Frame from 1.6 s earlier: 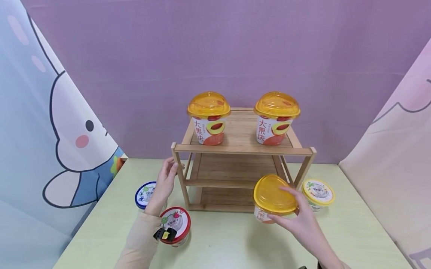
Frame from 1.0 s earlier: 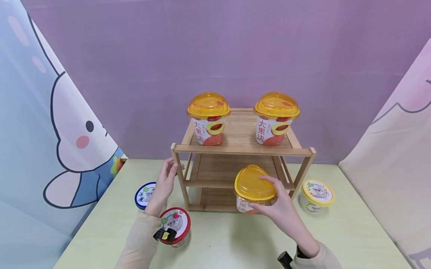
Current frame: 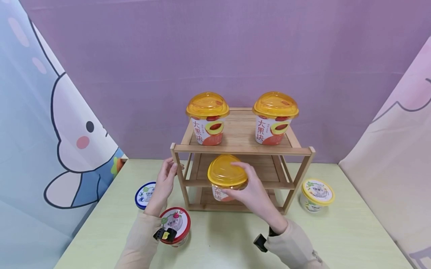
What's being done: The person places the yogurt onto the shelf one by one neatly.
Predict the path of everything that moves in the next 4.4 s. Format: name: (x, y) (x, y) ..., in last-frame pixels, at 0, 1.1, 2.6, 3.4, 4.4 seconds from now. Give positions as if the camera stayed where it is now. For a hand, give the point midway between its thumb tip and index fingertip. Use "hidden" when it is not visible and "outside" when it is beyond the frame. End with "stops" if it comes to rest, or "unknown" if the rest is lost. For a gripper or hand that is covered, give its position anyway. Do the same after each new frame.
peach yogurt cup with orange domed lid: (227, 178) (212, 172) (207, 165) stops
right hand: (226, 177) (210, 168) (205, 155) (206, 155) (223, 170)

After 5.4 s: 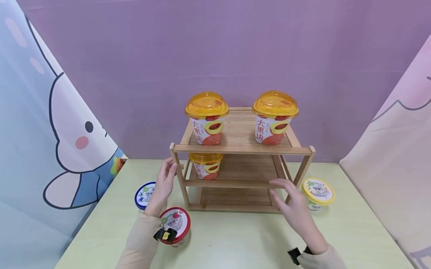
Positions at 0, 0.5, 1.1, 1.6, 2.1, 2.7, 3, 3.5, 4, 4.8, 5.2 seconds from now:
right hand: (270, 189) (298, 194) (318, 196) (321, 195) (317, 196) stops

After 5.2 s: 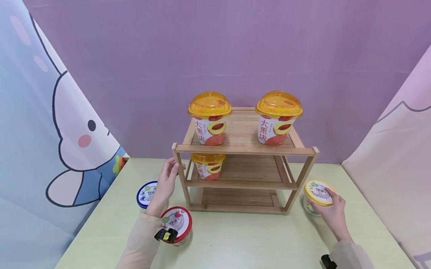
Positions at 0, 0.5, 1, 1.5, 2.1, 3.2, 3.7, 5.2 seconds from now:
white yogurt tub with yellow-rimmed lid: (319, 198) (325, 197) (332, 199) (337, 201) (321, 198) (279, 182) (273, 175) (266, 166)
right hand: (319, 196) (325, 195) (329, 198) (334, 200) (319, 198) (277, 183) (271, 174) (265, 155)

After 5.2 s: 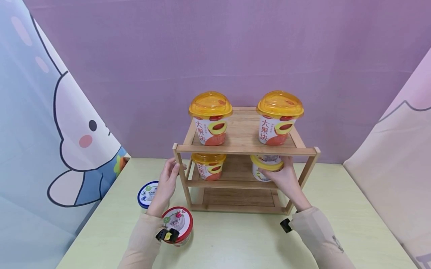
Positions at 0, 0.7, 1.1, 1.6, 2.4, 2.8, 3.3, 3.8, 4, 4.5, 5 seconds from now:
left hand: (178, 161) (178, 161) (178, 161) (178, 161) (178, 161) (178, 161) (178, 161) (178, 161) (178, 161) (176, 164) (172, 176)
right hand: (266, 155) (268, 159) (275, 166) (292, 174) (318, 172) (314, 166) (312, 165) stops

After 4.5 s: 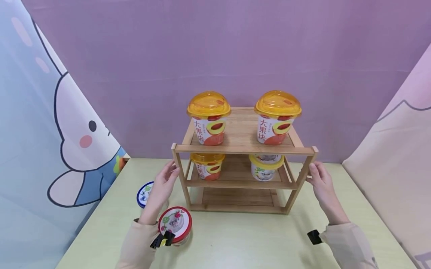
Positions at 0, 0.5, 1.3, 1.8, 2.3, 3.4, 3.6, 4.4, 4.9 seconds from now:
left hand: (175, 164) (171, 176) (177, 213) (174, 223) (177, 226) (179, 226) (179, 225) (171, 221) (174, 225)

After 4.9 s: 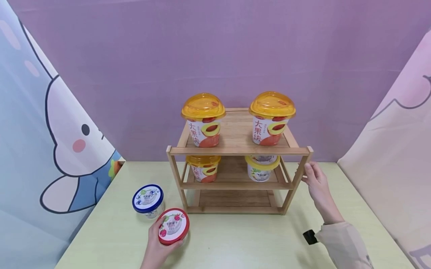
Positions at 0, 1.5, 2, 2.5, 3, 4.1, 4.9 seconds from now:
white yogurt tub with red-rimmed lid: (173, 228) (188, 224) (209, 220) (228, 217) (241, 213) (257, 201) (257, 197)
left hand: (171, 228) (187, 225) (208, 221) (227, 219) (240, 214) (255, 198) (256, 189)

